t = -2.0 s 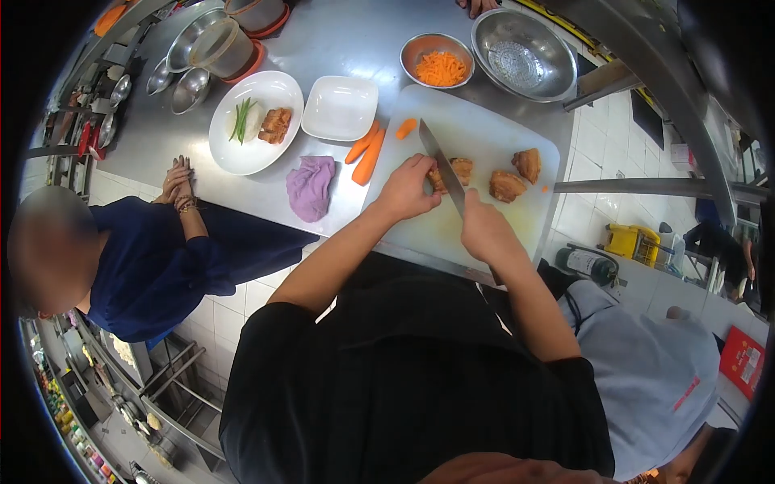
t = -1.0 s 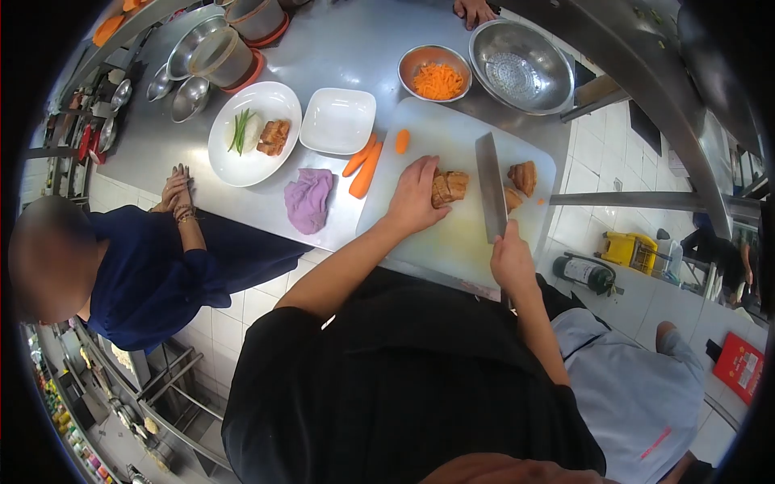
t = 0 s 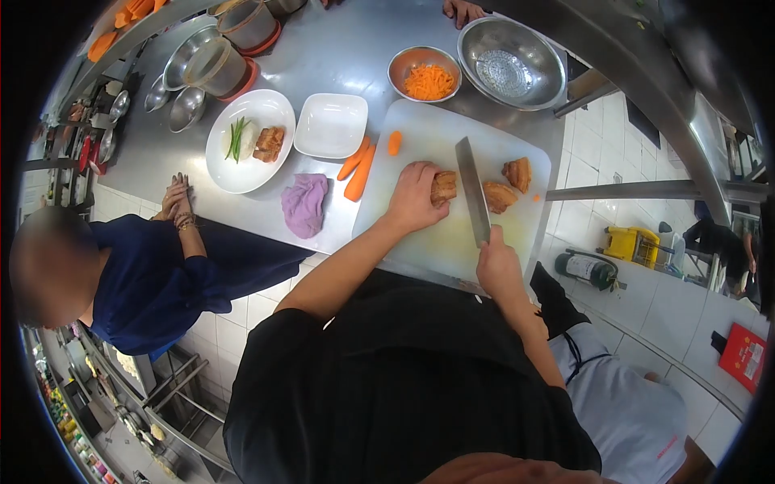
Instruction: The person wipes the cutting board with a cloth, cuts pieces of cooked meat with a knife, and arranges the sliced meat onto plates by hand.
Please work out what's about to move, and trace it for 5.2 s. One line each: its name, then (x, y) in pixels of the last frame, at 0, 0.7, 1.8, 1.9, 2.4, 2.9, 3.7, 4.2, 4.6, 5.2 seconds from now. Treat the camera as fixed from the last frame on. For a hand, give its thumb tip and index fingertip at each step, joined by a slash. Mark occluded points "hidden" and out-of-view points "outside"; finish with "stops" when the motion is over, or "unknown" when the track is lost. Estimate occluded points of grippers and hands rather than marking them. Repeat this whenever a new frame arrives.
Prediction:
steel cleaver knife: (475, 200) (465, 203) (487, 183) (488, 204) (471, 192) (508, 235) (486, 206) (491, 207) (499, 224) (516, 254)
chunk of cooked pork belly: (442, 186) (443, 186) (442, 183) (438, 187) (427, 161) stops
chunk of cooked pork belly: (499, 196) (499, 196) (499, 196) (499, 196) (499, 196) (479, 220) (473, 220) (473, 217) (480, 227) (485, 221)
left hand: (443, 199)/(439, 170) (441, 188)/(439, 173) (438, 192)/(435, 168) (432, 200)/(421, 169) (423, 187)/(413, 150) (471, 239)/(474, 205) (469, 234)/(467, 205) (465, 228)/(464, 207) (479, 209)/(484, 202) (474, 239)/(477, 206)
right hand: (485, 247)/(490, 235) (486, 247)/(489, 233) (493, 227)/(502, 215) (496, 243)/(503, 230) (483, 239)/(487, 224) (514, 277)/(519, 263) (488, 258)/(502, 243) (497, 254)/(502, 239) (484, 280)/(509, 260) (519, 295)/(527, 283)

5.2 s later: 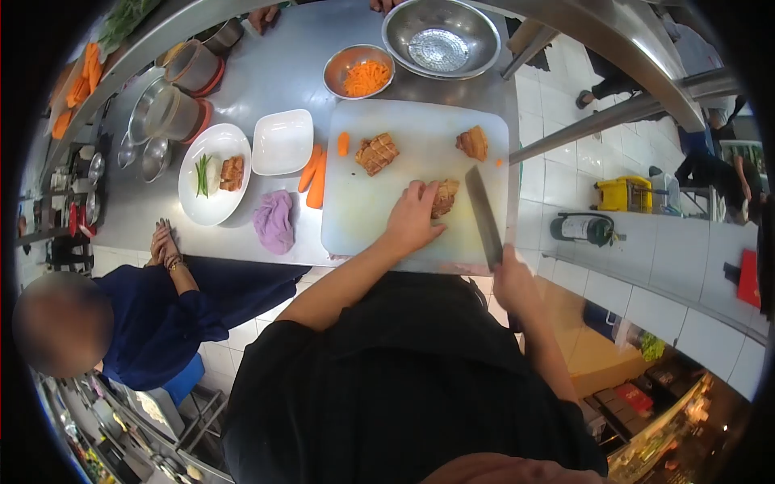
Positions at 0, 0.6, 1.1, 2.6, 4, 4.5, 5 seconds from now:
steel cleaver knife: (486, 224) (493, 234) (522, 231) (465, 181) (478, 193) (467, 181) (517, 169)
chunk of cooked pork belly: (443, 197) (392, 197) stops
chunk of cooked pork belly: (472, 143) (472, 143) (452, 163) (456, 199) (464, 195) stops
left hand: (439, 218)/(433, 185) (445, 179)/(454, 146) (472, 181)/(454, 159) (456, 215)/(447, 192) (461, 194)/(458, 183) (461, 194)/(458, 185) (476, 214)/(476, 192)
right hand: (498, 265)/(504, 252) (509, 273)/(512, 258) (528, 272)/(531, 261) (489, 224)/(490, 211) (501, 238)/(503, 227) (486, 231)/(488, 219) (530, 215)/(532, 191)

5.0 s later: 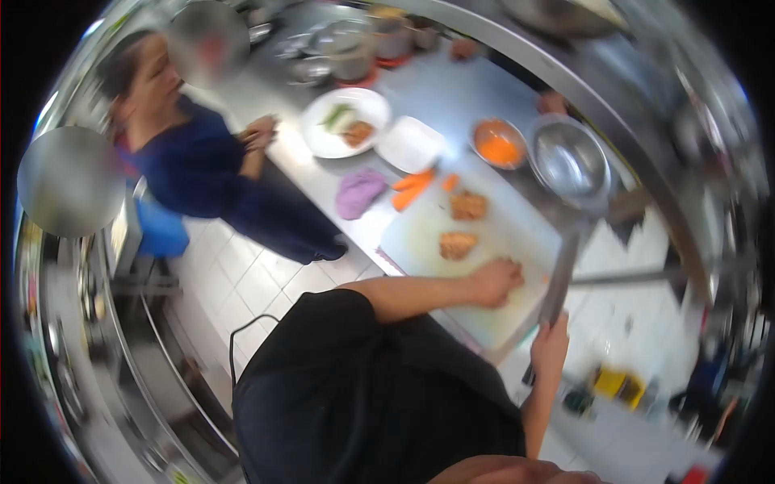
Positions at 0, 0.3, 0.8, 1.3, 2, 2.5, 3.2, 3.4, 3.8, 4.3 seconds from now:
steel cleaver knife: (558, 284) (534, 251) (532, 247) (529, 239) stops
left hand: (504, 301)/(516, 285) (501, 298)/(509, 286) (501, 305)/(518, 282) (495, 295)/(494, 262) (483, 296)/(483, 263) (455, 261)/(458, 225) (452, 247)/(446, 226) (453, 250)/(449, 231) (432, 238)/(448, 230) (428, 229)/(448, 230)
right hand: (546, 323)/(559, 307) (527, 296)/(538, 272) (522, 280)/(529, 263) (508, 280)/(512, 265) (497, 285)/(499, 263) (470, 254)/(478, 230) (479, 252)/(482, 235) (482, 251)/(485, 235) (454, 248)/(479, 227) (445, 245)/(475, 227)

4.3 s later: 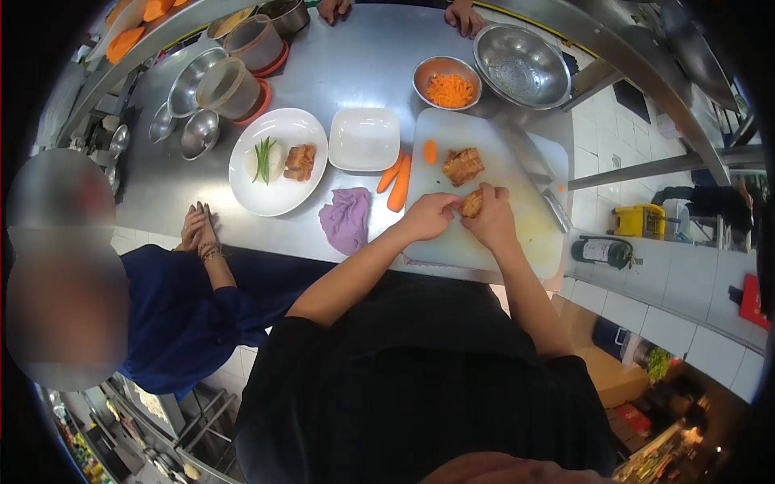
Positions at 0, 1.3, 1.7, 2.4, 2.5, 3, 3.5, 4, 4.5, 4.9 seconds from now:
chunk of cooked pork belly: (472, 203) (499, 200) (506, 202) (505, 200) (505, 199) (505, 203) (504, 203) (507, 205) (534, 224) (533, 230)
left hand: (442, 213)/(459, 201) (458, 167)/(487, 155) (463, 176)/(478, 169) (451, 188)/(486, 164) (445, 188)/(480, 166) (459, 180)/(468, 178) (453, 191)/(477, 174) (453, 191)/(466, 184) (490, 233)/(499, 221) (477, 180)/(493, 165)
right hand: (467, 218)/(484, 185) (485, 212)/(504, 186) (493, 215)/(511, 190) (494, 213)/(512, 188) (494, 212)/(511, 187) (495, 217)/(512, 192) (495, 216)/(512, 191) (497, 220)/(514, 194) (528, 237)/(543, 211) (531, 247)/(543, 220)

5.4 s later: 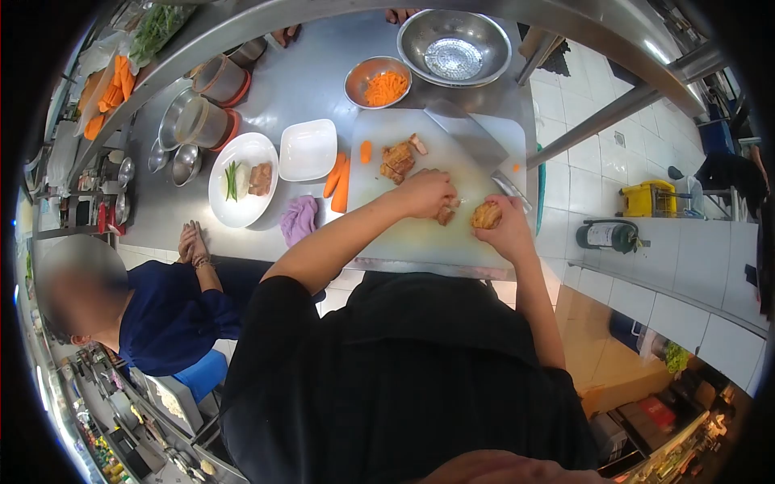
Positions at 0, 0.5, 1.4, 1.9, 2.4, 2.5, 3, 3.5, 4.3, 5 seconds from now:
chunk of cooked pork belly: (486, 215) (480, 215) (443, 212) (430, 214) (426, 211) (421, 205) (390, 171) (391, 171) (283, 154) (288, 152)
left hand: (444, 201)/(450, 199) (410, 144)/(423, 134) (428, 220)/(456, 177) (429, 220)/(456, 176) (426, 213)/(455, 178) (419, 206)/(451, 170) (389, 180)/(423, 141) (389, 171)/(405, 155) (290, 167)/(296, 141) (293, 169)/(304, 133)
right hand: (479, 232)/(490, 201) (473, 233)/(484, 201) (449, 228)/(449, 193) (445, 226)/(440, 191) (438, 223)/(438, 188) (432, 216)/(433, 181) (401, 188)/(406, 151) (404, 188)/(410, 155) (301, 166)/(290, 139) (318, 168)/(304, 129)

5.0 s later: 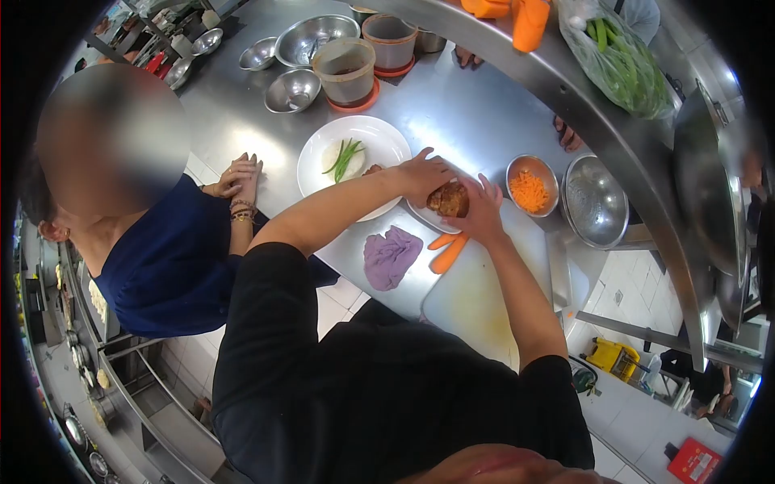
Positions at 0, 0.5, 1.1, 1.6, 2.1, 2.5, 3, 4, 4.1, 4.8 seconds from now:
chunk of cooked pork belly: (448, 198) (458, 201) (463, 211) (426, 196) (428, 194) (437, 196) (437, 187) stops
left hand: (421, 203)/(453, 179) (446, 219)/(470, 183) (457, 204)/(458, 188) (387, 269)/(386, 254) (394, 265)/(391, 247) (394, 264)/(391, 248) (402, 265)/(403, 248) (391, 292)/(387, 276) (384, 309)/(376, 297) (422, 371)/(422, 356)
right hand: (447, 222)/(461, 180) (464, 216)/(472, 179) (503, 250)/(507, 245) (435, 192)/(434, 191) (431, 186)/(433, 185) (430, 185)/(439, 186) (424, 195)/(428, 188) (451, 351)/(455, 344) (466, 332)/(474, 324) (446, 357)/(446, 353)

